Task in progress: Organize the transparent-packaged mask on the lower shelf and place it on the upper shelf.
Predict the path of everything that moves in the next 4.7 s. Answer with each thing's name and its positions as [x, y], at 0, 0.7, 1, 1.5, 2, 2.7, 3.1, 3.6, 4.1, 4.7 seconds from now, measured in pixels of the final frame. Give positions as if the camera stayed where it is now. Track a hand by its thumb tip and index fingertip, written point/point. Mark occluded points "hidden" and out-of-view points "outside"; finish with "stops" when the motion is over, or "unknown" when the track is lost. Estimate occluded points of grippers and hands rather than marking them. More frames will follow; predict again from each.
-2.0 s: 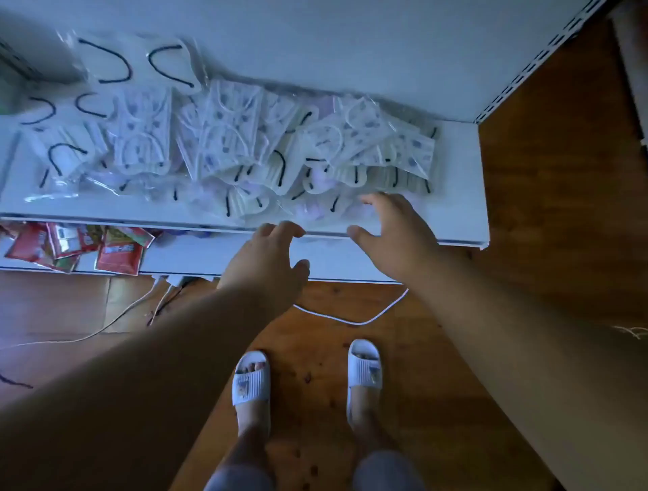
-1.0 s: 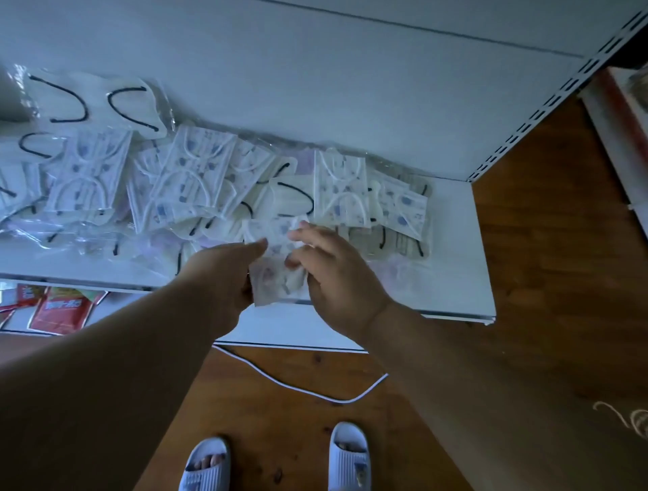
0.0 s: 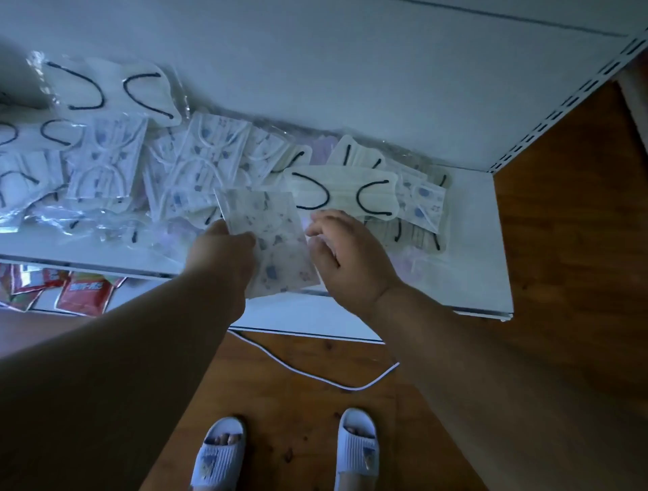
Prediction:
bunch of patterned masks in clear wrappers: [268, 241] [87, 250] [79, 231] [84, 237] [65, 220] outside outside outside outside outside
left hand: [249, 239]/[255, 228] [95, 239]/[103, 233] [91, 221]/[97, 221] [103, 237]/[106, 229] [109, 198]/[131, 219] [6, 244]/[13, 248] outside outside/[9, 235] [4, 253]/[9, 247] [17, 257]/[27, 248]
right hand: [314, 237]/[311, 238] [198, 203]/[209, 192] [200, 188]/[210, 197] [179, 222]/[185, 184] [97, 248]/[113, 241] [91, 206]/[81, 181] [112, 206]/[120, 205] [39, 236]/[38, 234] [36, 241]/[38, 240] [96, 202]/[86, 205]

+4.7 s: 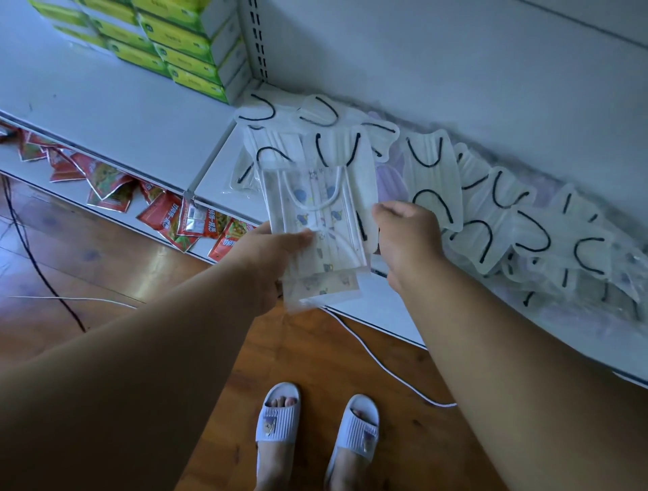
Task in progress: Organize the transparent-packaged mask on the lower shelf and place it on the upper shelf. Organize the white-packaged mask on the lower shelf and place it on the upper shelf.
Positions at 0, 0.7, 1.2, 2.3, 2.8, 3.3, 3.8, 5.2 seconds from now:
bunch of patterned masks in clear wrappers: [314, 231] [355, 279] outside hidden hidden hidden hidden hidden
left hand: [312, 238]/[313, 231] [357, 276]/[353, 274] outside unknown
right hand: [376, 205]/[370, 207] [358, 264]/[381, 260] outside unknown

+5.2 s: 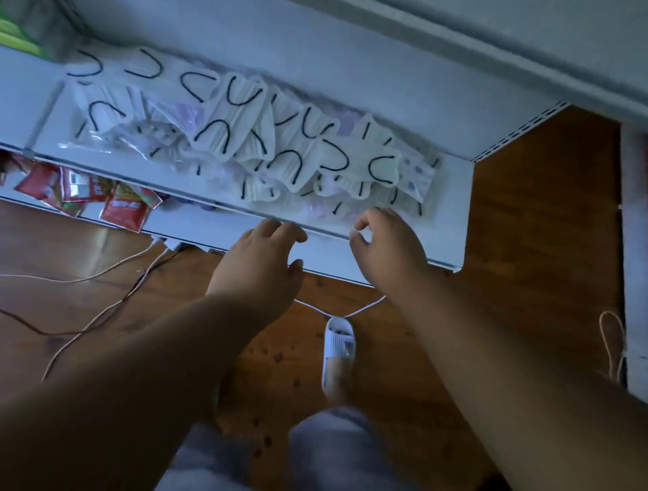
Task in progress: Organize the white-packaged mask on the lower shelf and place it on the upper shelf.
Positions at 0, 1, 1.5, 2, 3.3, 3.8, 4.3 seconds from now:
bunch of white masks with black loops: hidden [340, 195] [303, 203] [287, 198] [201, 180] [165, 182] [171, 173]
left hand: [300, 257]/[303, 232] [350, 178]/[348, 199] [309, 217]/[299, 205] [283, 201]/[286, 198] [195, 182]/[195, 178] [155, 179]/[155, 179] [159, 173]/[163, 172]
right hand: [357, 226]/[361, 223] [350, 188]/[339, 180] [350, 192]/[343, 172] [328, 197]/[312, 188] [249, 174]/[242, 170] [236, 154]/[236, 147] [237, 154]/[242, 151]

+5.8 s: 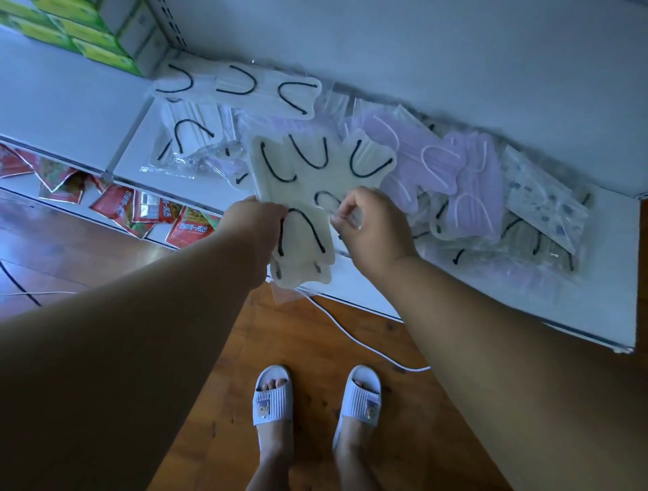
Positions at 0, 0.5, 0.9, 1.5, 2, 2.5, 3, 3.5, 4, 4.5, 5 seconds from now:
bunch of white masks with black loops: [294, 211] [286, 220] [231, 226] [153, 204] [169, 180] [153, 164] [155, 170] [158, 172] [133, 172] [140, 184] [146, 227]
left hand: [292, 205]/[289, 204] [283, 219]/[278, 217] [229, 224]/[224, 224] [127, 192]/[125, 191] [142, 171]/[142, 174] [122, 132]/[134, 156] [129, 163]/[127, 159] [132, 168]/[132, 164] [115, 149]/[129, 170] [113, 176]/[116, 178] [118, 227]/[126, 224]
right hand: [337, 214]/[344, 215] [337, 199]/[345, 202] [346, 188]/[342, 191] [204, 177]/[210, 163] [246, 135]/[251, 105] [141, 143]/[140, 150] [190, 122]/[186, 119] [216, 151]/[210, 133] [127, 165]/[120, 175] [195, 147]/[192, 147] [138, 221]/[170, 206]

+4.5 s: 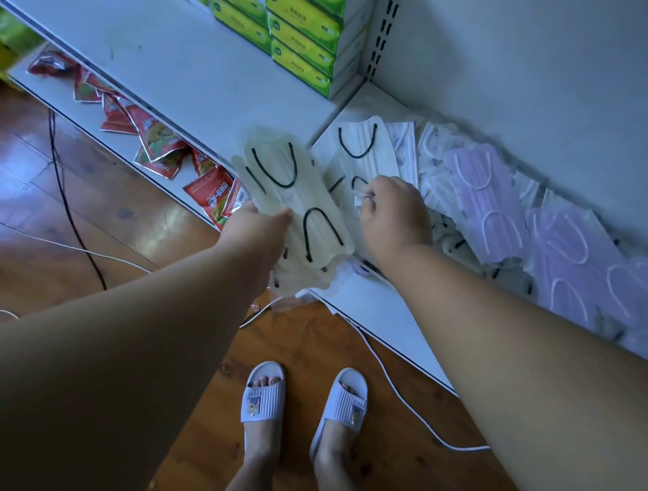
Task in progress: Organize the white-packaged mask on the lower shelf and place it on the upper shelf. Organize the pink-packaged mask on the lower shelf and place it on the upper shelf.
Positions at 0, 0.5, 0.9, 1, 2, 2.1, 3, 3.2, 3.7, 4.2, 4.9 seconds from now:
bunch of white masks with black loops: [294, 210] [327, 282] [405, 447] outside hidden hidden hidden hidden hidden hidden hidden
left hand: [288, 204]/[281, 202] [323, 289]/[320, 280] outside outside unknown
right hand: [378, 197]/[370, 193] [354, 293]/[387, 284] outside/[425, 452] outside unknown

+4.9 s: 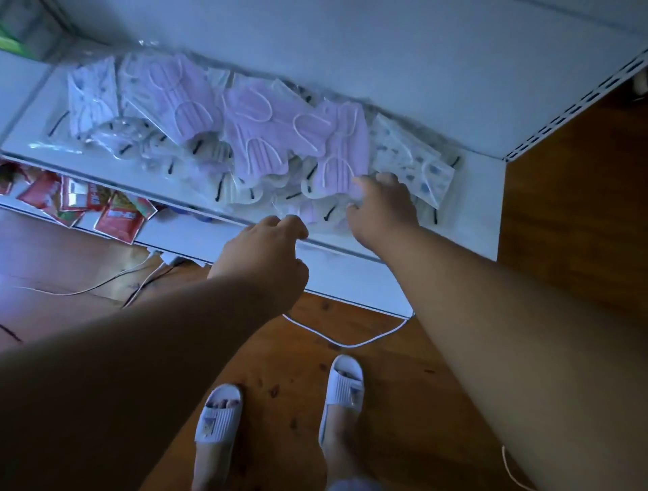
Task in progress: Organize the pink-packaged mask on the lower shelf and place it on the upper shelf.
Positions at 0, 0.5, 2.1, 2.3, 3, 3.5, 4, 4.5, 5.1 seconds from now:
bunch of pink wrapped masks: [341, 148] [364, 152] [187, 147] [179, 142] [104, 137] [46, 133] outside outside hidden
left hand: [297, 259]/[303, 229] [314, 191]/[310, 200] [183, 174]/[191, 158] [168, 166]/[173, 143] unknown
right hand: [352, 203]/[356, 175] [354, 189]/[365, 177] [247, 174]/[264, 155] [252, 153]/[273, 142] [148, 172]/[160, 154] [183, 144]/[184, 133] [21, 160]/[41, 161] outside unknown

